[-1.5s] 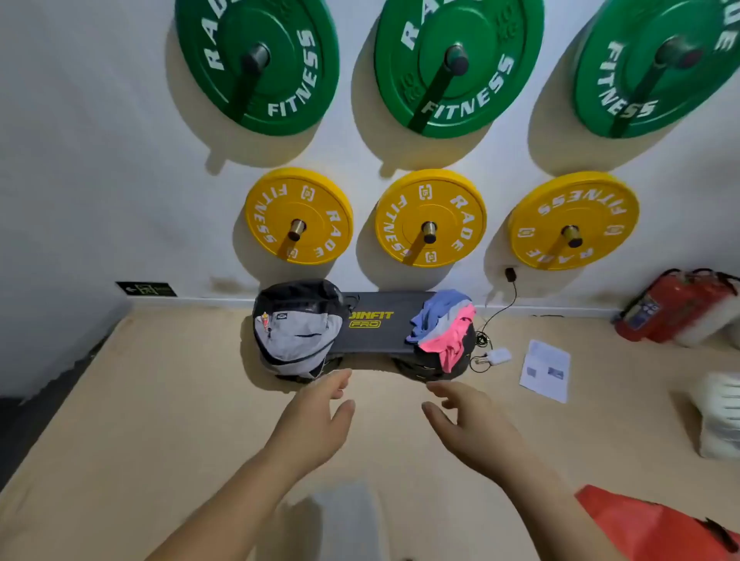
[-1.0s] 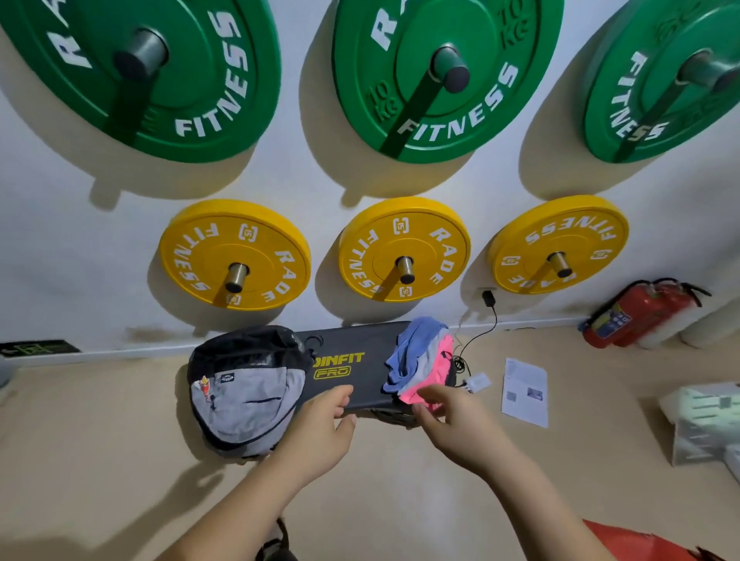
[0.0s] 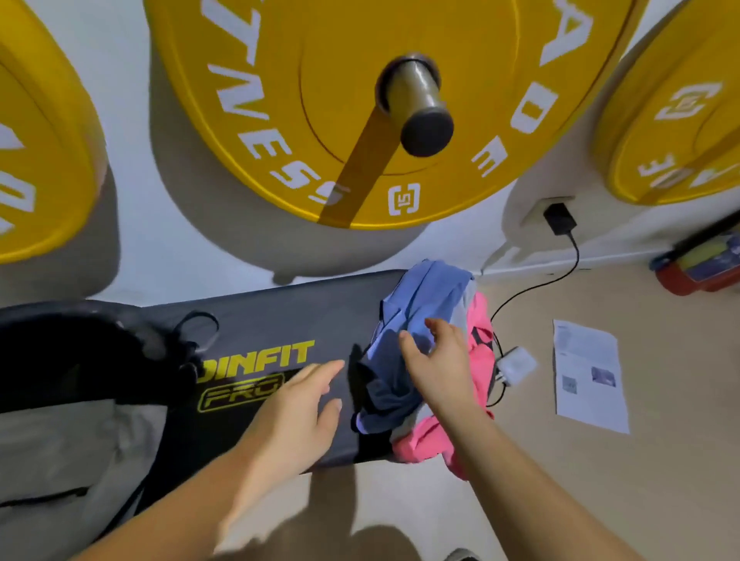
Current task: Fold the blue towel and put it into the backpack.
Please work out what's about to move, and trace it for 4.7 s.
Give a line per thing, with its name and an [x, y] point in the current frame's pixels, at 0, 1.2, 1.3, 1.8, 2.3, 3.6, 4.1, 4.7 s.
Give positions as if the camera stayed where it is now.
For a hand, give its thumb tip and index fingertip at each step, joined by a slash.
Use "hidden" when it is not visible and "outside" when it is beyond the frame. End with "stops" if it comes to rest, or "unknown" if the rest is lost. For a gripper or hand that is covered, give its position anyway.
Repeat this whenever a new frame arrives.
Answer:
blue towel: [405, 330] [302, 469] [287, 476] [268, 426] [266, 417] [232, 491] [283, 433] [287, 463]
left hand: [335, 399]/[341, 358] [246, 500]/[258, 454] [243, 490]/[234, 493] [193, 417]/[205, 381] [209, 459]/[206, 446] [204, 462]/[219, 463] [127, 450]/[140, 460] [201, 480]/[206, 492]
right hand: [402, 336]/[419, 330] [268, 465]/[273, 483] [285, 452]/[290, 469] [327, 392]/[337, 369] [285, 462]/[287, 457] [225, 454]/[220, 464] [321, 406]/[324, 425] [288, 424]/[280, 433]

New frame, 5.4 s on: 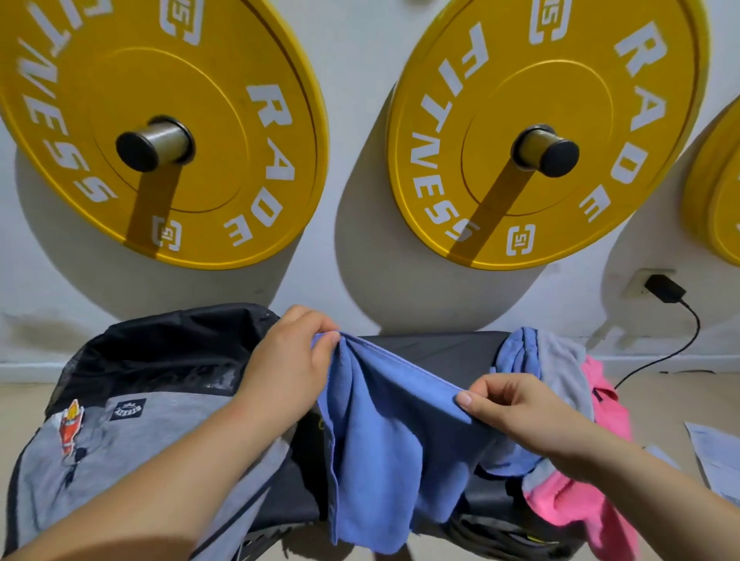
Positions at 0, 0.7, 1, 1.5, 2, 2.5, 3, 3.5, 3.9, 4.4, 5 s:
blue towel: [387, 434] [383, 459] [393, 427] [434, 472] [415, 486] [398, 469] [405, 486] [400, 492] [388, 457] [381, 444] [417, 406]
left hand: [330, 333]/[336, 341] [405, 383]/[420, 386] [359, 338]/[370, 344] [363, 332]/[338, 352] [410, 401]/[422, 380] [402, 380]/[408, 377] [409, 389]/[423, 386] [408, 392]/[415, 394] [395, 352]/[407, 356] [317, 325]/[319, 325] [284, 339]/[294, 345]
right hand: [457, 395]/[482, 421] [424, 376]/[422, 387] [448, 378]/[453, 397] [468, 327]/[473, 355] [419, 386]/[425, 395] [415, 374]/[412, 388] [417, 382]/[414, 408] [422, 429]/[394, 405] [401, 403]/[389, 386] [467, 461]/[487, 464] [526, 333]/[513, 347]

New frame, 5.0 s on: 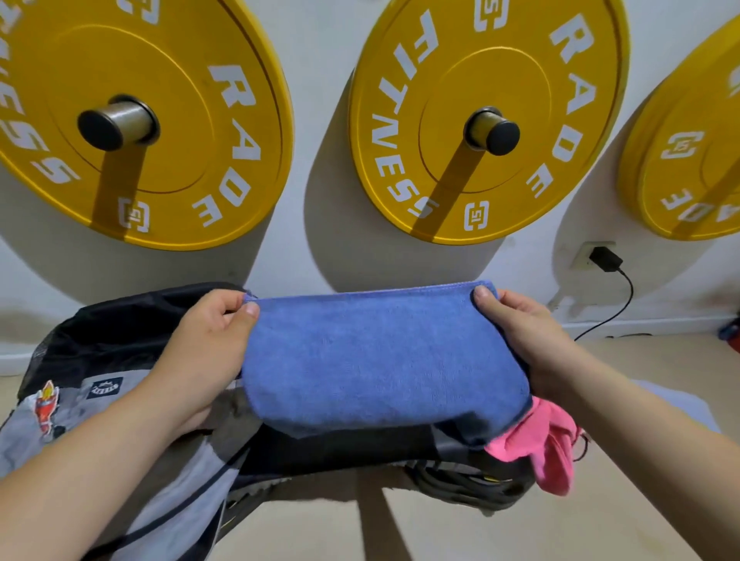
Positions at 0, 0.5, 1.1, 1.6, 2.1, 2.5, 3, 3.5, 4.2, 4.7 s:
blue towel: [379, 359] [366, 353] [367, 420] [361, 398] [364, 375] [366, 393] stops
left hand: [256, 304]/[266, 311] [269, 316]/[275, 320] [271, 333]/[282, 341] [274, 318]/[278, 325] [285, 331]/[294, 331] [279, 413]/[288, 419] [316, 427]/[312, 431] [319, 436]/[322, 428] [314, 440]/[309, 440] [299, 426]/[307, 429]
right hand: [473, 292]/[463, 307] [469, 298]/[470, 319] [458, 313]/[459, 330] [441, 304]/[440, 315] [449, 332]/[447, 329] [448, 383]/[446, 379] [440, 410]/[440, 400] [450, 399]/[441, 393] [441, 419]/[454, 411] [413, 373]/[412, 362]

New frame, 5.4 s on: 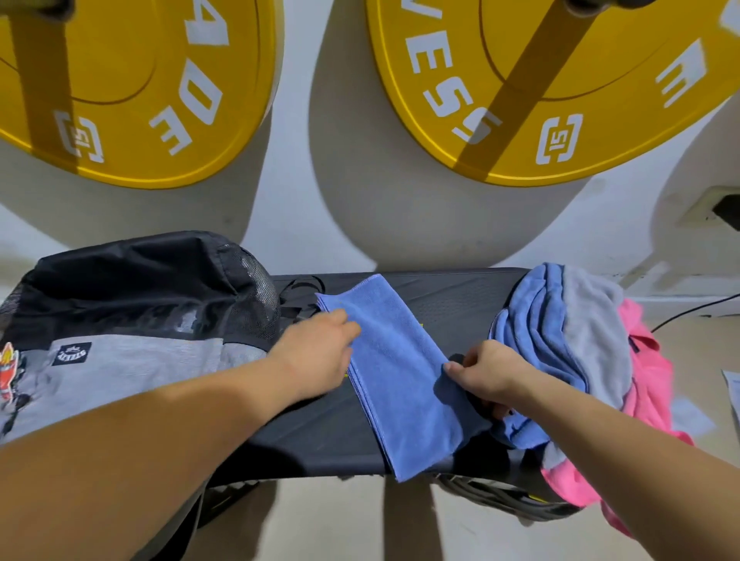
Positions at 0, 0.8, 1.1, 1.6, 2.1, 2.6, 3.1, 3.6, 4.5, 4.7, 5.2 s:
blue towel: [399, 376] [404, 391] [400, 379] [396, 386] [396, 387] [396, 387] [392, 390] [389, 387] [390, 389] [390, 389] [389, 381]
left hand: [350, 345]/[350, 339] [401, 449]/[385, 446] [417, 516]/[411, 479] [379, 474]/[392, 468] [442, 518]/[408, 463] [379, 494]/[389, 488] [359, 457]/[361, 463] [351, 441]/[345, 445] [351, 447]/[358, 450] [353, 436]/[344, 430] [356, 445]/[367, 431]
right hand: [446, 370]/[472, 388] [466, 435]/[478, 433] [447, 455]/[462, 445] [461, 482]/[442, 447] [469, 451]/[470, 451] [464, 483]/[461, 460] [438, 504]/[449, 474] [429, 424]/[448, 432] [433, 435]/[446, 438] [429, 424]/[447, 425] [440, 448]/[444, 425]

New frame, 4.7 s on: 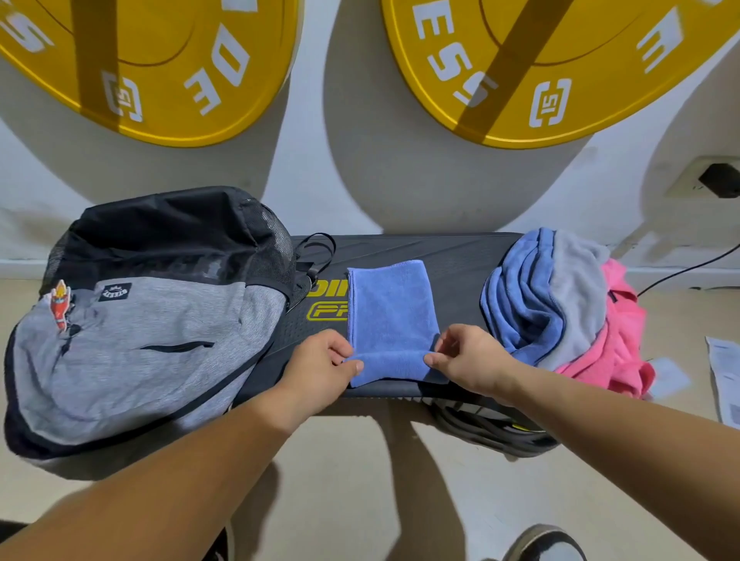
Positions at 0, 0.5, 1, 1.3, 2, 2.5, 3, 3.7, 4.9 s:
blue towel: [392, 324] [391, 318] [391, 332] [390, 332] [386, 341] [384, 330] [390, 337] [402, 353] [184, 324]
left hand: [359, 363]/[351, 357] [361, 369]/[371, 358] [350, 358]/[357, 362] [352, 344]/[345, 343] [354, 348]/[356, 340] [368, 360]/[368, 334] [365, 334]/[366, 340] [382, 384]/[367, 356] [186, 337]/[165, 347]
right hand: [425, 354]/[441, 355] [434, 374]/[438, 356] [424, 344]/[434, 359] [422, 335]/[437, 340] [419, 336]/[427, 334] [403, 319]/[420, 316] [412, 319]/[418, 316] [427, 364]/[429, 336] [254, 311]/[256, 307]

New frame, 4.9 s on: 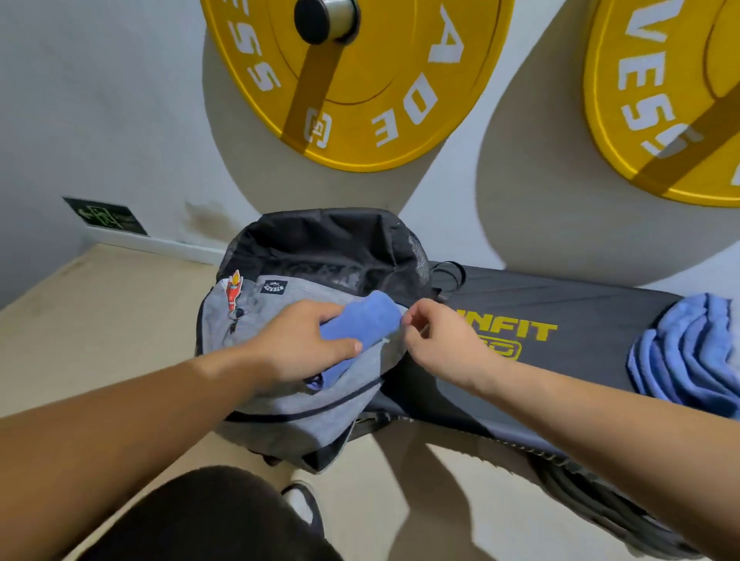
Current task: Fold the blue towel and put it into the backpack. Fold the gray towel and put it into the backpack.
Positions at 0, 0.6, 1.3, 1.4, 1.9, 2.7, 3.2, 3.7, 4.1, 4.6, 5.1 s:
blue towel: [356, 332] [297, 343] [342, 315] [341, 322] [334, 336] [375, 329] stops
gray and black backpack: [310, 324] [305, 324] [304, 333] [306, 331] [301, 332] [308, 334] [326, 289] stops
left hand: [354, 343]/[335, 348] [298, 375]/[286, 328] [342, 331]/[339, 292] [340, 346]/[340, 299] [325, 347]/[313, 355] [383, 324]/[363, 318] [556, 319]/[552, 327] [617, 386]/[616, 380] [614, 386]/[619, 370] [593, 361]/[617, 331] [686, 377]/outside
right hand: [407, 330]/[407, 326] [359, 304]/[371, 315] [383, 331]/[380, 309] [403, 332]/[396, 305] [381, 287]/[395, 283] [386, 286]/[394, 294] [543, 311]/[544, 299] outside outside outside outside

